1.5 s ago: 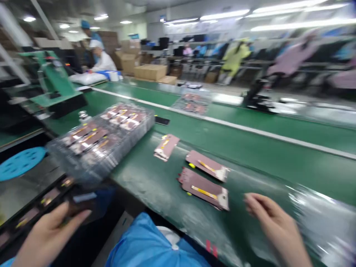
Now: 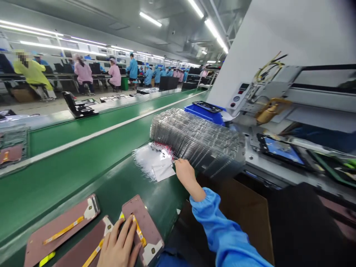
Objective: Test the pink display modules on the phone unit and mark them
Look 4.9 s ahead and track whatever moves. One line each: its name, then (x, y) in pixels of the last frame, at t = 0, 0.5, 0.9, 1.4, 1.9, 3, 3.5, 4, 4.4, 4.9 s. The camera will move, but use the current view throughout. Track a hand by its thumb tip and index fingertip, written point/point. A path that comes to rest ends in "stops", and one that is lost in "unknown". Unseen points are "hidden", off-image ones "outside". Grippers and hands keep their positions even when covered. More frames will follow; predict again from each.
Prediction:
black marker pen: (175, 161) (183, 160) (145, 182) (143, 175) (161, 173) (156, 213) (156, 213) (166, 206) (162, 217) (167, 216)
black marker cap: hidden hidden (144, 205) (137, 190) (125, 192) (129, 196) stops
right hand: (172, 166)/(173, 167) (181, 165)/(181, 163) (149, 189)/(140, 187) (140, 172)/(139, 183) (156, 169)/(157, 174) (142, 217)/(144, 220) (142, 216)/(144, 221) (155, 205)/(157, 211) (154, 217)/(157, 226) (160, 215)/(160, 221)

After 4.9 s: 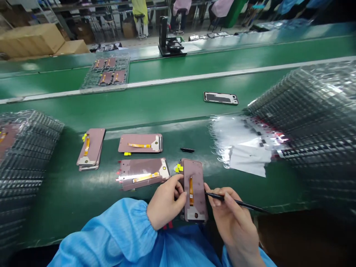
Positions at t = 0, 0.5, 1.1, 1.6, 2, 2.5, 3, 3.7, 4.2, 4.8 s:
pink display module: (194, 190) (186, 187) (203, 209) (209, 240) (74, 185) (59, 189) (62, 191) stops
black marker pen: (235, 202) (244, 199) (236, 172) (219, 172) (232, 176) (232, 178) (227, 184) (212, 180) (214, 180) (225, 195)
left hand: (185, 193)/(187, 178) (178, 188)/(179, 179) (184, 206)/(192, 204) (181, 226)/(189, 232) (64, 187)/(62, 184) (77, 183)/(75, 176) (186, 177)/(188, 172) (186, 176)/(187, 169) (187, 176)/(187, 169) (182, 197)/(177, 178)
right hand: (224, 194)/(220, 197) (235, 193)/(231, 192) (229, 162)/(219, 159) (209, 167)/(200, 164) (225, 169)/(218, 169) (217, 173)/(215, 175) (206, 176)/(204, 179) (195, 173)/(194, 174) (197, 173)/(195, 174) (217, 191)/(212, 195)

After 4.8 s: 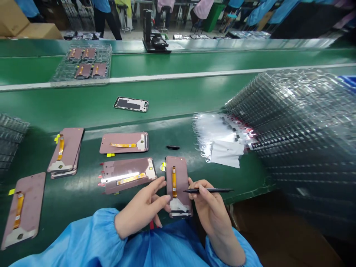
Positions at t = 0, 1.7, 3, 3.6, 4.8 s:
pink display module: hidden (175, 182) (175, 182) (175, 182) (188, 132)
phone unit frame: (131, 105) (131, 105) (131, 105) (66, 117) (93, 146)
black marker pen: (207, 191) (207, 156) (192, 141) (174, 128) hidden
left hand: (169, 197)/(164, 177) (58, 182)/(57, 169) (173, 155)/(172, 144) (59, 108)/(62, 100) (66, 146)/(69, 119)
right hand: (201, 187)/(196, 191) (201, 149)/(189, 152) (189, 134)/(183, 141) (166, 136)/(169, 134) (195, 124)/(177, 123)

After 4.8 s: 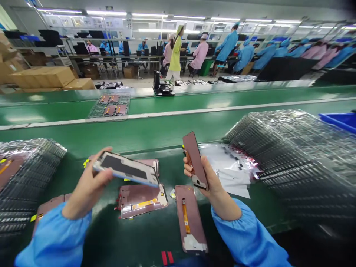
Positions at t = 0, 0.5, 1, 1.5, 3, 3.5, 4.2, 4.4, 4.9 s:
pink display module: (195, 160) (160, 197) (161, 194) (153, 201) (153, 202) (154, 202) (150, 200) (148, 200) (152, 190)
phone unit frame: (127, 168) (149, 201) (146, 203) (143, 204) (148, 203) (151, 201) (149, 200) (146, 200) (151, 189)
left hand: (114, 167)/(110, 148) (137, 210)/(138, 173) (139, 213)/(139, 173) (144, 217)/(143, 174) (144, 222)/(143, 176) (144, 225)/(142, 178) (135, 205)/(140, 176) (129, 185)/(137, 180) (136, 186)/(148, 177)
right hand: (200, 154)/(186, 153) (170, 204)/(164, 176) (163, 210)/(157, 183) (156, 220)/(150, 194) (158, 219)/(150, 197) (158, 220)/(150, 197) (154, 230)/(150, 193) (165, 191)/(153, 185) (163, 189)/(163, 200)

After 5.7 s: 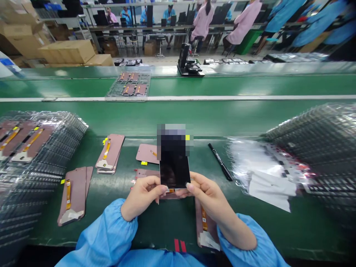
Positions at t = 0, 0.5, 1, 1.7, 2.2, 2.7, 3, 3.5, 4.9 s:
pink display module: (174, 161) (174, 160) (176, 163) (164, 173) (168, 167) (157, 137) (150, 121) stops
phone unit frame: (174, 162) (174, 161) (176, 164) (164, 174) (168, 168) (157, 138) (150, 122) stops
black marker pen: (220, 162) (220, 162) (220, 162) (220, 162) (220, 162) (221, 156) (228, 174) (278, 178) (233, 211)
black marker cap: (228, 174) (228, 174) (228, 174) (228, 174) (228, 174) (214, 178) (204, 180) (195, 175) (185, 169)
left hand: (170, 187)/(163, 195) (169, 185)/(162, 194) (165, 183)/(167, 183) (157, 174)/(163, 170) (151, 141)/(156, 135) unknown
right hand: (187, 183)/(177, 173) (186, 183)/(177, 174) (185, 182)/(176, 175) (181, 189)/(172, 185) (198, 183)/(190, 174) (222, 158)/(220, 160) (222, 170)/(220, 169) (274, 168)/(259, 176) (213, 195)/(213, 201)

